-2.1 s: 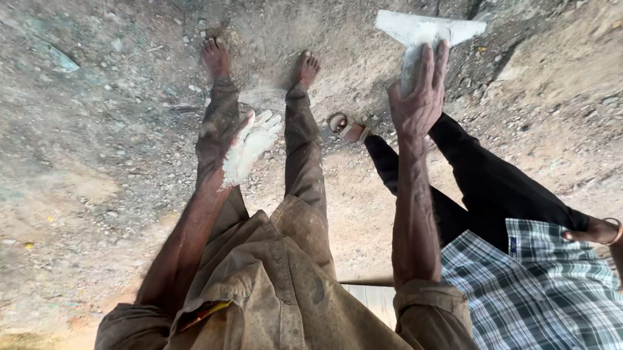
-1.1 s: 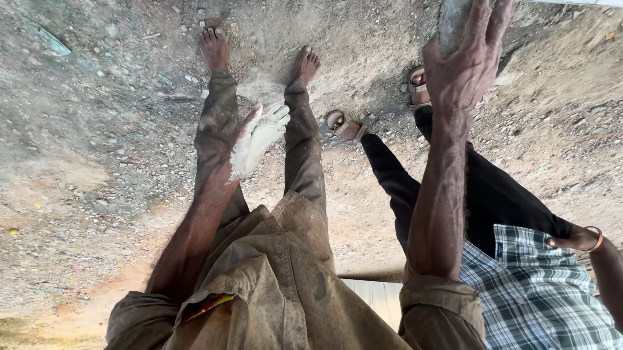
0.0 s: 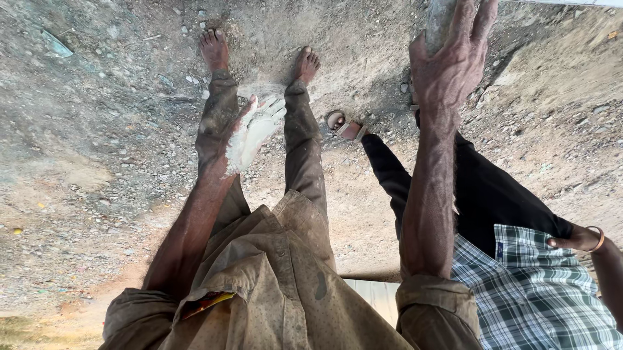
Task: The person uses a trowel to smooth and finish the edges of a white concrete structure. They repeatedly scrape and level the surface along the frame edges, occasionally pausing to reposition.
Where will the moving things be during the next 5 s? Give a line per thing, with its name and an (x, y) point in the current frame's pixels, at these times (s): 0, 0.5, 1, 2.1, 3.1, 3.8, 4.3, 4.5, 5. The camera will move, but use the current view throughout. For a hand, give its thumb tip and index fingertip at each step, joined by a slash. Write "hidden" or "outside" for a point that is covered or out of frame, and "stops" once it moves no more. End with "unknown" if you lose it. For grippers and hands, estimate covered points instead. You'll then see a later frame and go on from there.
T-shaped putty scraper: (443, 14) (505, 25) (502, 27) (495, 23) (454, 67) (492, 54) (504, 43) (545, 31) (536, 36)
left hand: (250, 102)/(275, 100) (265, 103)/(287, 101) (281, 104)/(299, 104) (281, 101)/(301, 101) (282, 94)/(303, 93) (316, 104)/(329, 106) (324, 99)/(337, 100) (329, 97)/(341, 99) (325, 94)/(337, 96)
right hand: (430, 45)/outside (485, 65)/(521, 38) (475, 77)/(516, 41) (487, 57)/(525, 12) (440, 92)/(459, 71) (478, 81)/(506, 60) (492, 87)/(524, 47) (520, 83)/(557, 44) (525, 59)/(577, 13)

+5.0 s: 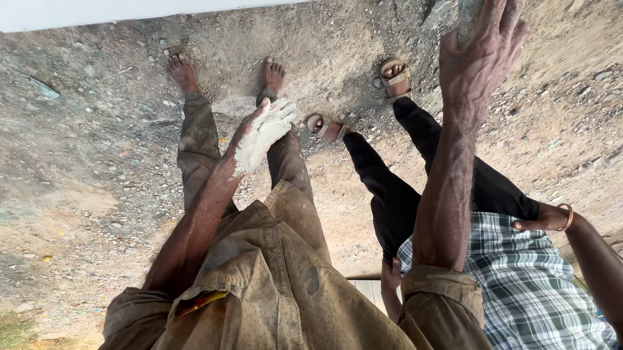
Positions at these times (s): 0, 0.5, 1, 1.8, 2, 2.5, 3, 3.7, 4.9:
T-shaped putty scraper: (469, 14) (482, 31) (458, 10) (364, 121) (302, 126) (193, 20) outside (400, 70) (475, 33)
left hand: (263, 102)/(285, 101) (270, 103)/(292, 100) (263, 101)/(287, 102) (273, 68)/(339, 63) (214, 79)/(283, 54) (126, 122)/(169, 103) (154, 117)/(206, 95) (300, 31)/(370, 19) (325, 88)/(341, 95)
right hand: (466, 39)/outside (462, 81)/(480, 45) (456, 38)/outside (342, 168)/(355, 127) (320, 174)/(317, 133) (244, 43)/outside (491, 5)/outside (482, 196)/(483, 179) (485, 226)/(480, 207)

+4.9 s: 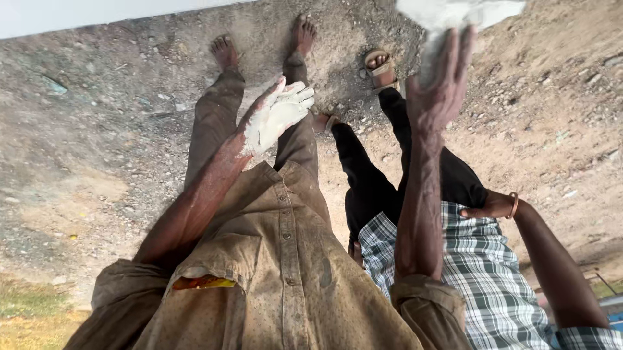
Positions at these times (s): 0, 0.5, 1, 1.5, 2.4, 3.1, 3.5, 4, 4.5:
T-shaped putty scraper: (451, 21) (430, 18) (450, 16) (436, 42) (445, 58) (505, 15) (483, 24) outside (488, 47)
left hand: (277, 81)/(303, 87) (277, 78)/(304, 82) (273, 79)/(301, 83) (283, 78)/(312, 82) (280, 72)/(310, 76) (303, 71)/(326, 78) (305, 70)/(328, 77) (299, 68)/(324, 73) (306, 67)/(331, 73)
right hand: (458, 216)/(458, 197) (439, 84)/(448, 51) (444, 26)/outside (440, 70)/(457, 30) (438, 92)/(450, 56) (484, 68)/(517, 25) (482, 62)/(508, 20) (510, 40)/outside (486, 86)/(510, 39)

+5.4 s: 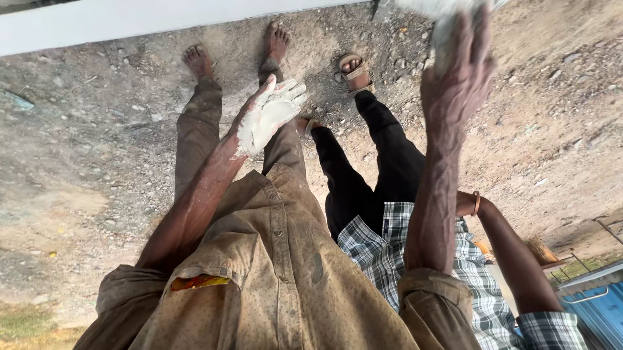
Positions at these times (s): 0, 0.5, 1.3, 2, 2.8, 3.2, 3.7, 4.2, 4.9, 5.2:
T-shaped putty scraper: (450, 14) (518, 3) (507, 5) outside outside outside (488, 74) (337, 116) (447, 2) (445, 2)
left hand: (269, 78)/(296, 82) (272, 79)/(298, 83) (287, 78)/(309, 81) (287, 77)/(310, 80) (296, 77)/(318, 81) (289, 75)/(311, 79) (319, 57)/(342, 55) (296, 32)/(350, 38) (222, 85)/(266, 76) (217, 85)/(262, 75)
right hand: (447, 70)/(457, 27) (507, 50)/(539, 13) (500, 63)/(511, 14) (524, 48)/outside (514, 48)/outside (514, 38)/outside (454, 129)/(466, 95) (340, 165)/(350, 127) (441, 43)/outside (440, 40)/outside

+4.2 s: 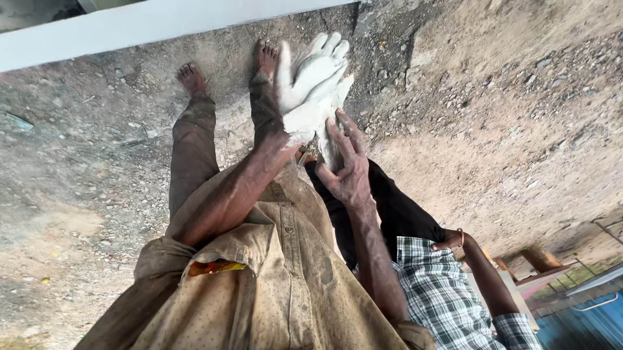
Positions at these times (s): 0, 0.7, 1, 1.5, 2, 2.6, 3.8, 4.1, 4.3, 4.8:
T-shaped putty scraper: (322, 114) (417, 7) (415, 7) (349, 28) outside (420, 100) (396, 35) (410, 49) (413, 87) (405, 103)
left hand: (279, 36)/(329, 41) (211, 89)/(254, 81) (206, 89)/(250, 80) (199, 79)/(245, 70) (175, 69)/(229, 55) outside outside outside (398, 8)/outside outside
right hand: (328, 162)/(334, 122) (416, 45)/outside (415, 42)/outside (372, 65)/(363, 29) outside (408, 139)/(400, 108) (414, 234)/(406, 219) (412, 191)/(418, 158) (399, 144)/(430, 99) (421, 142)/(426, 93)

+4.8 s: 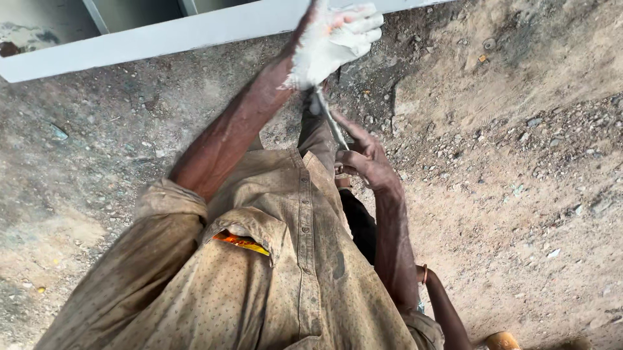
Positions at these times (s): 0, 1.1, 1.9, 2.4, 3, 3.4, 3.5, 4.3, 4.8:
T-shaped putty scraper: (328, 115) (436, 24) (446, 28) (441, 30) (434, 24) (431, 28) (429, 27) (383, 116) (330, 117)
left hand: outside/(362, 12) (282, 86)/(300, 97) (273, 86)/(299, 92) (274, 87)/(299, 96) (273, 83)/(293, 92) (262, 86)/(290, 93) (264, 87)/(291, 94) (300, 44)/(351, 61) outside/(319, 6)
right hand: (344, 151)/(348, 109) (441, 72)/(453, 24) (448, 62)/(465, 9) (445, 68)/(460, 19) (435, 70)/(452, 21) (434, 66)/(448, 20) (433, 64)/(448, 18) (356, 157)/(358, 130) (312, 156)/(339, 122)

